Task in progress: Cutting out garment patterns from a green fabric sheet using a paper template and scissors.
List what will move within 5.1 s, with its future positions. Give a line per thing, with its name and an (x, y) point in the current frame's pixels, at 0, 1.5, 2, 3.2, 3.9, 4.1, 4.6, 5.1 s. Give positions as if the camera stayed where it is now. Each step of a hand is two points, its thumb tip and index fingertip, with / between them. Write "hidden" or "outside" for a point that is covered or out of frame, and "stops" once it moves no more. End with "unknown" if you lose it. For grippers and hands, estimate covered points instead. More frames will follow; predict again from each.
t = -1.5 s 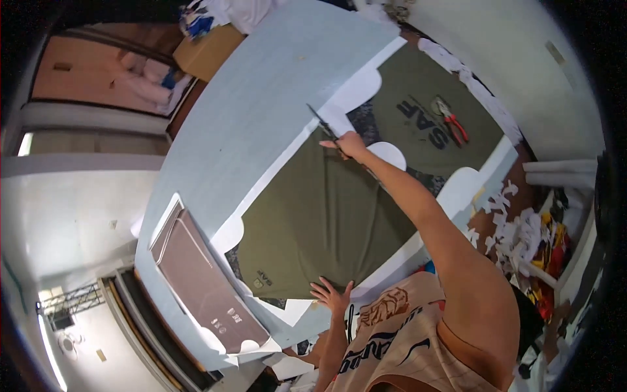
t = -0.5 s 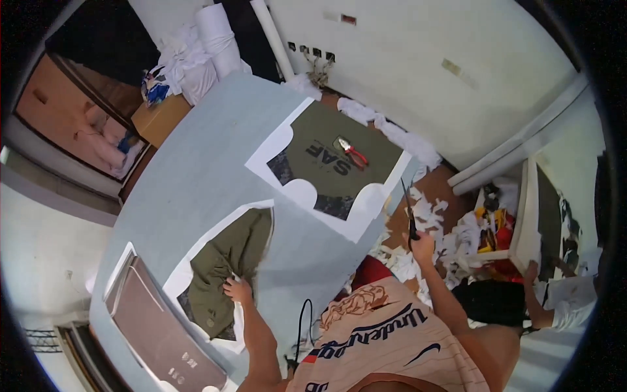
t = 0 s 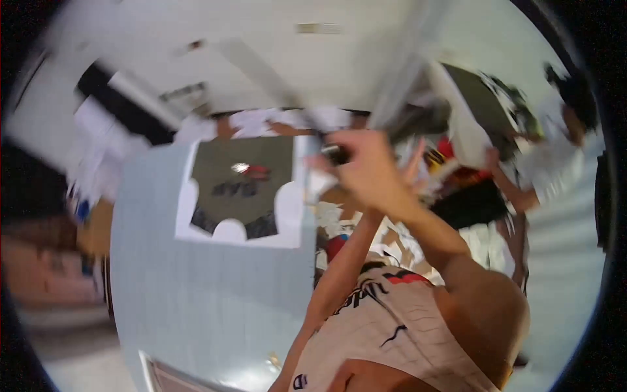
large black-handled scissors: (318, 135) (263, 168) (289, 228) (298, 220) (280, 191) (289, 205) (289, 204) (252, 185)
green shirt panel with large SAF lettering: (242, 181) (229, 182) (230, 219) (241, 293) (236, 292) (233, 293) (237, 296) (243, 323)
green printed fabric sheet with small SAF logo: hidden hidden hidden (227, 172) (237, 173) (233, 182) (222, 176) (230, 201)
left hand: (413, 173)/(408, 156) (218, 224)/(203, 230) (217, 288)/(201, 292) (210, 333)/(195, 339) (197, 253)/(184, 252) (194, 264)/(180, 264) (249, 334)/(239, 346) (248, 368)/(245, 383)
right hand: (314, 166)/(334, 160) (273, 178)/(272, 167) (304, 240)/(299, 228) (312, 232)/(311, 222) (288, 203)/(290, 192) (294, 217)/(297, 205) (300, 218)/(300, 206) (263, 192)/(264, 179)

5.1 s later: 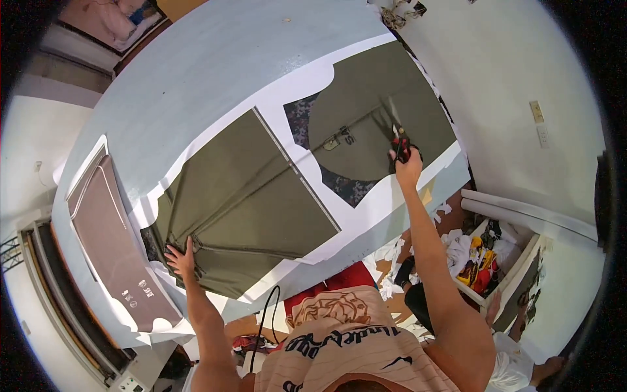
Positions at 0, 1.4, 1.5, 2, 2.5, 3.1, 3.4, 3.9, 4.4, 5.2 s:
large black-handled scissors: (399, 138) (395, 239) (387, 245) (378, 256) (354, 238) (355, 242) (354, 239) (350, 236) (353, 231) (347, 221)
left hand: (187, 239)/(168, 244) (287, 244)/(259, 231) (283, 250)/(255, 238) (262, 269)/(232, 258) (270, 261)/(239, 251) unknown
right hand: (399, 155)/(410, 149) (395, 255)/(403, 252) (389, 267)/(397, 264) (378, 273)/(386, 278) (357, 261)/(367, 267) (357, 264)/(368, 269) (356, 261)/(367, 266) (351, 258)/(361, 264) (353, 252)/(358, 258) (344, 239)/(356, 246)

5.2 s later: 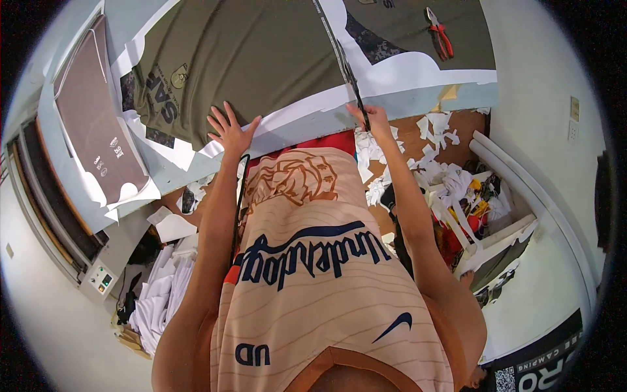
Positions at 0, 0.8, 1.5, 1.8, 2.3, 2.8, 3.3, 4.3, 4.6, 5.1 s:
large black-handled scissors: (356, 88) (350, 76) (349, 59) (341, 52) (336, 41) (336, 31) (329, 7) outside outside outside
right hand: (347, 106)/(358, 120) (345, 96)/(357, 110) (343, 74)/(357, 92) (337, 71)/(351, 88) (334, 57)/(347, 75) (332, 47)/(345, 66) (323, 24)/(337, 44) outside/(329, 15) outside outside/(327, 6)

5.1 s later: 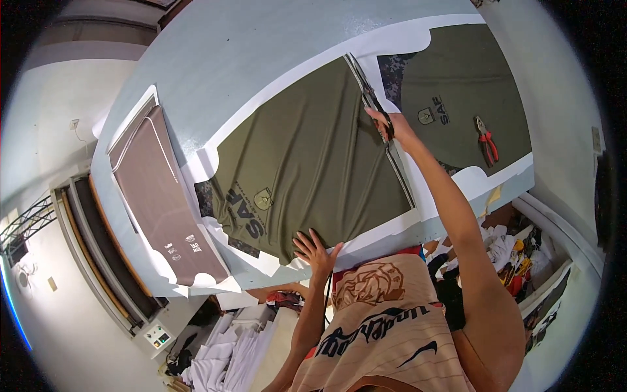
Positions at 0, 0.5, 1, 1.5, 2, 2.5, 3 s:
large black-handled scissors: (371, 98) (365, 95) (363, 84) (370, 77) (459, 170) (478, 242) (528, 337)
green shirt panel with large SAF lettering: (306, 163) (306, 163) (306, 163) (306, 163) (307, 163) (306, 125) (560, 227)
right hand: (366, 110)/(383, 127) (360, 104)/(375, 122) (359, 91)/(375, 108) (359, 86)/(375, 100) (446, 178)/(455, 186) (468, 246)/(470, 247) (517, 332)/(507, 335)

